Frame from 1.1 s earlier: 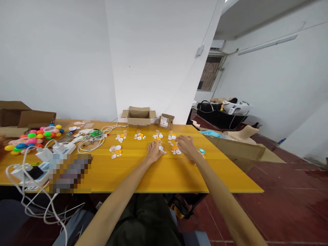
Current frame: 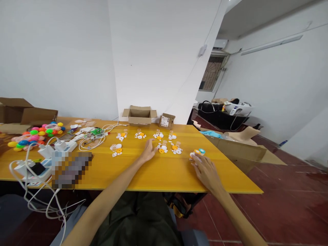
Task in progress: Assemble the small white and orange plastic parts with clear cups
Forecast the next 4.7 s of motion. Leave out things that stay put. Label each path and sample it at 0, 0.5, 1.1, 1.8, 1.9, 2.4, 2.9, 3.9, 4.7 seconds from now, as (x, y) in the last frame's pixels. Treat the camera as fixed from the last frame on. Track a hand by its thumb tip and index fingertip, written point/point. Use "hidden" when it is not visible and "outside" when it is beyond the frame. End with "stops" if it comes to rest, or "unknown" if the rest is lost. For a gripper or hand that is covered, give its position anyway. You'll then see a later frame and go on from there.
small clear cup with white lid: (192, 156) (193, 156) (179, 158) (157, 158) (152, 156) (148, 157) (134, 145) (137, 149) (138, 147)
small clear cup with white lid: hidden hidden hidden (175, 161) (170, 160) (173, 163) (175, 165) (191, 159) (190, 159)
left hand: (157, 147)/(155, 141) (146, 151)/(148, 151) (144, 153)/(145, 152) (144, 151)/(145, 151) (148, 155)/(150, 152) (152, 159)/(151, 158) (136, 146)/(136, 147) (139, 151)/(138, 151) (141, 148)/(140, 148)
right hand: (193, 163)/(188, 155) (193, 160)/(191, 157) (179, 161)/(178, 157) (157, 161)/(155, 158) (153, 161)/(150, 157) (159, 163)/(155, 157) (172, 164)/(170, 164) (184, 158)/(189, 154) (139, 152)/(138, 149)

